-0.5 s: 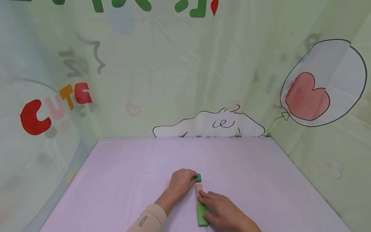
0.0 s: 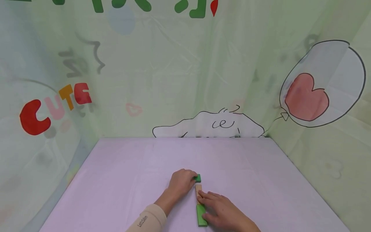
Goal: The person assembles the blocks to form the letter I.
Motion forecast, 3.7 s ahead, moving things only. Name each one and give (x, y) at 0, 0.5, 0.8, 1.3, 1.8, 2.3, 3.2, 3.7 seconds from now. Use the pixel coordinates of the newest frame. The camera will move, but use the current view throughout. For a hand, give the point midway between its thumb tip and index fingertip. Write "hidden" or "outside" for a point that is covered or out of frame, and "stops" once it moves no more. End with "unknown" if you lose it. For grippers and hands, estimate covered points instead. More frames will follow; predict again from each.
left hand: (204, 178) (204, 178) (204, 178) (202, 178) (201, 178) (202, 177) (202, 176) (199, 169)

